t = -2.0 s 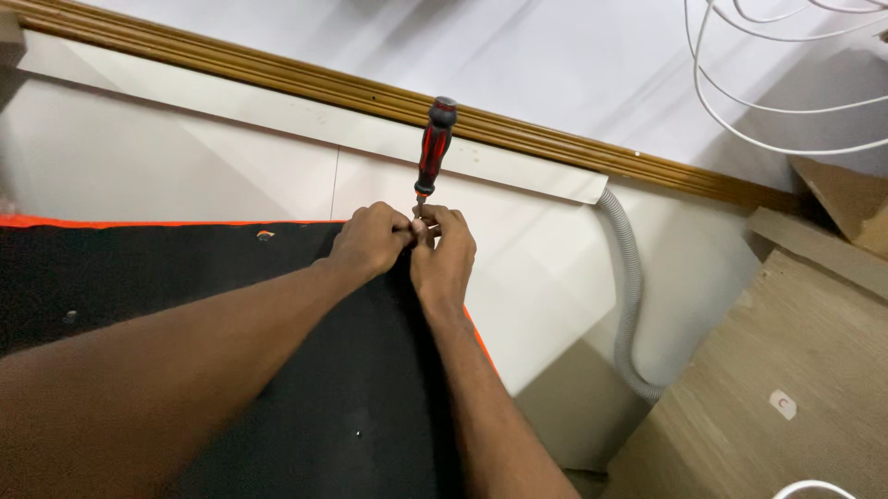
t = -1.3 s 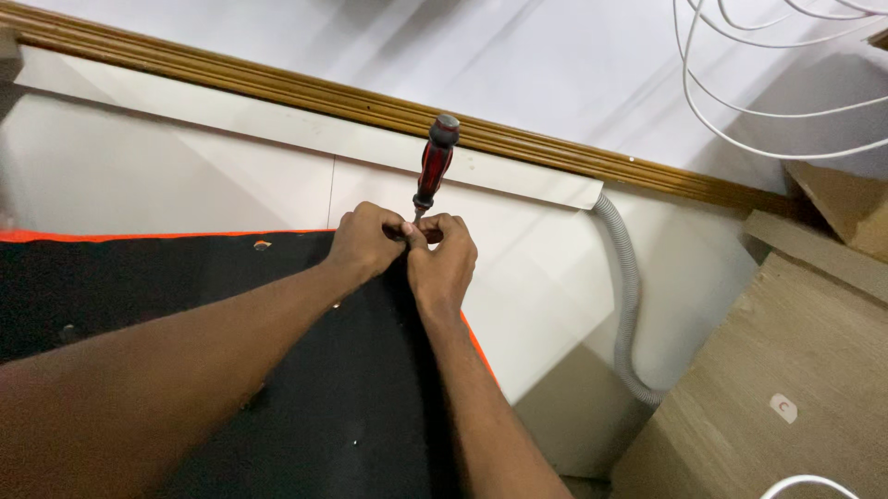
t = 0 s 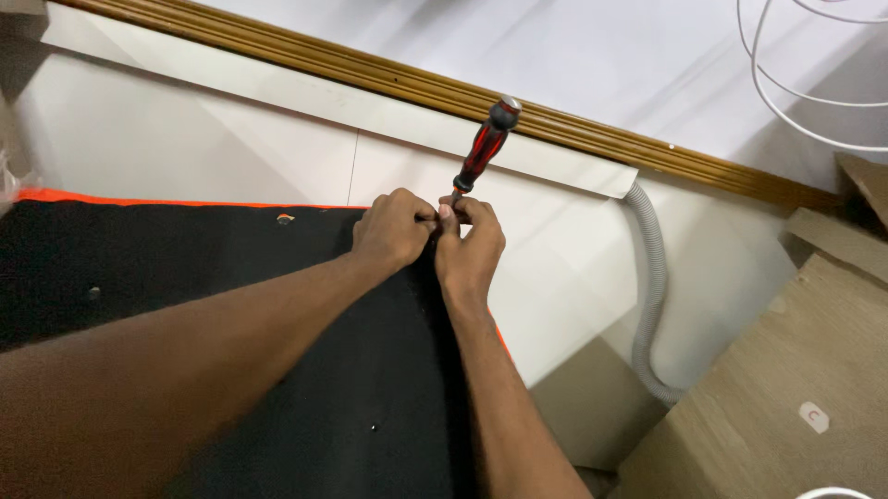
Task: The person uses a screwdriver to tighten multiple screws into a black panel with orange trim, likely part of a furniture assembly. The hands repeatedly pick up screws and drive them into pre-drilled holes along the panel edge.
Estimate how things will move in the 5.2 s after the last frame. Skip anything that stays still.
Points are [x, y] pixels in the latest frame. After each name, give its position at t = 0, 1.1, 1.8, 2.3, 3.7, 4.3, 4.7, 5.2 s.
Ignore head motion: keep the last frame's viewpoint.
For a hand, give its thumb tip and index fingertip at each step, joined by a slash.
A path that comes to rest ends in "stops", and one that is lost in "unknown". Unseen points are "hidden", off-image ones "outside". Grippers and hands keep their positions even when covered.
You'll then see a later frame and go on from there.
red and black screwdriver: [480, 154] [463, 153] [450, 149] [466, 150] stops
left hand: [431, 224]/[434, 232] [435, 227]/[435, 227] [438, 222]/[434, 222] [436, 216]/[436, 222] [433, 222]/[437, 219] [434, 226]/[431, 226] [431, 220]/[435, 214] [436, 222]/[436, 223]

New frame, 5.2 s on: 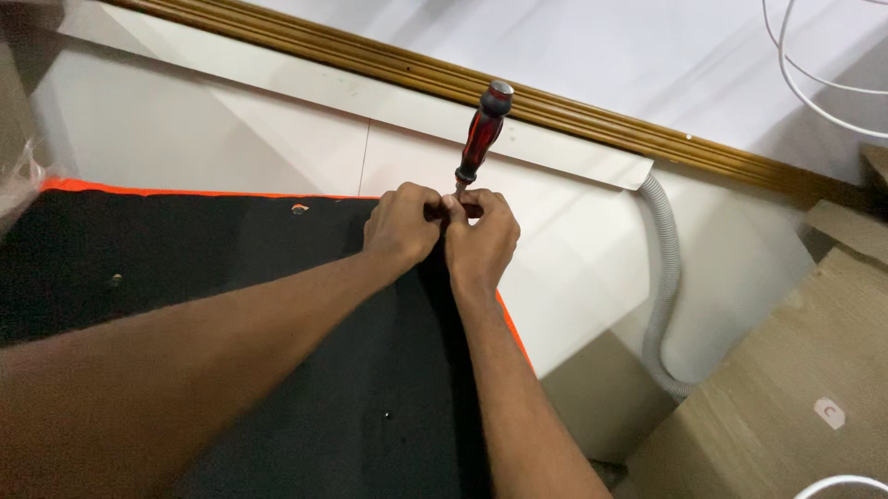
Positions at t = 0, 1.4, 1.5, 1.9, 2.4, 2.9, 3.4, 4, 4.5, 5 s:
red and black screwdriver: [479, 141] [487, 146] [493, 146] [488, 150] [486, 147] [486, 142] [496, 148] [480, 142] [484, 141] [495, 143]

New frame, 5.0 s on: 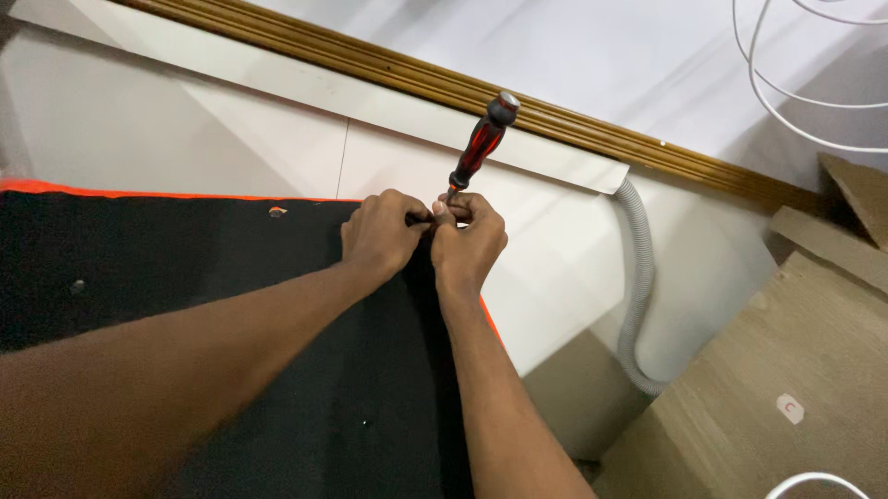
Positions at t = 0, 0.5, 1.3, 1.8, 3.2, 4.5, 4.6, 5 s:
red and black screwdriver: [476, 150] [478, 159] [462, 148] [460, 150] [468, 158] [499, 182] [506, 190] [513, 184]
left hand: [428, 224]/[427, 219] [421, 232]/[426, 230] [422, 225]/[423, 220] [414, 230]/[430, 221] [420, 229]/[432, 228] [451, 251]/[460, 248] [445, 256]/[466, 249] [470, 251]/[474, 244]
right hand: [438, 202]/[443, 201] [444, 181]/[456, 166] [428, 152]/[440, 177] [448, 161]/[442, 149] [455, 181]/[457, 166] [476, 202]/[492, 207] [477, 207]/[501, 219] [476, 204]/[508, 219]

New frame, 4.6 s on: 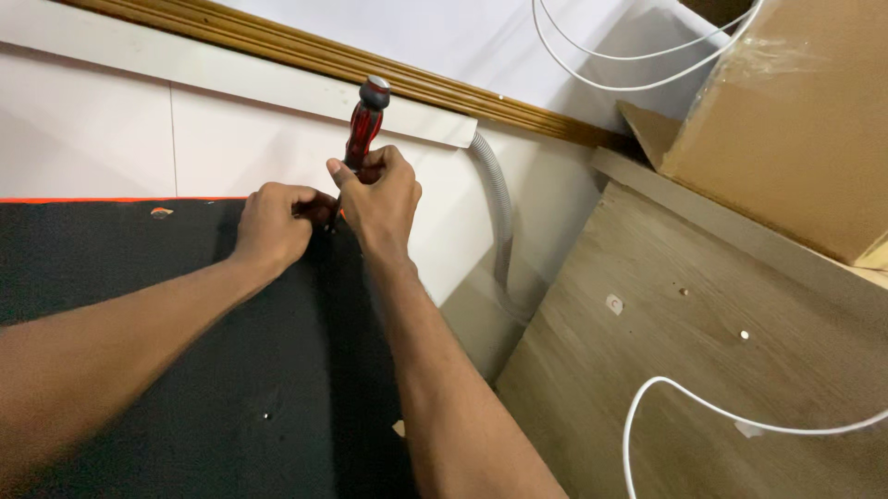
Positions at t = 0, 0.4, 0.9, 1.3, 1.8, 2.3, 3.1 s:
red and black screwdriver: [359, 143] [364, 136] [355, 132] [352, 120] [395, 196] [377, 265] [391, 272]
small dark metal screw: hidden hidden [343, 201] [338, 220] [331, 247] [331, 247] hidden
left hand: [312, 216]/[333, 206] [336, 208]/[340, 201] [319, 197]/[343, 193] [319, 203]/[338, 189] [241, 232]/[242, 232] [231, 307]/[222, 299] [199, 327]/[198, 316]
right hand: [333, 162]/[359, 173] [331, 159]/[366, 172] [336, 146]/[362, 139] [323, 136]/[358, 143] [383, 183]/[388, 196] [375, 250]/[367, 258] [388, 261]/[383, 269]

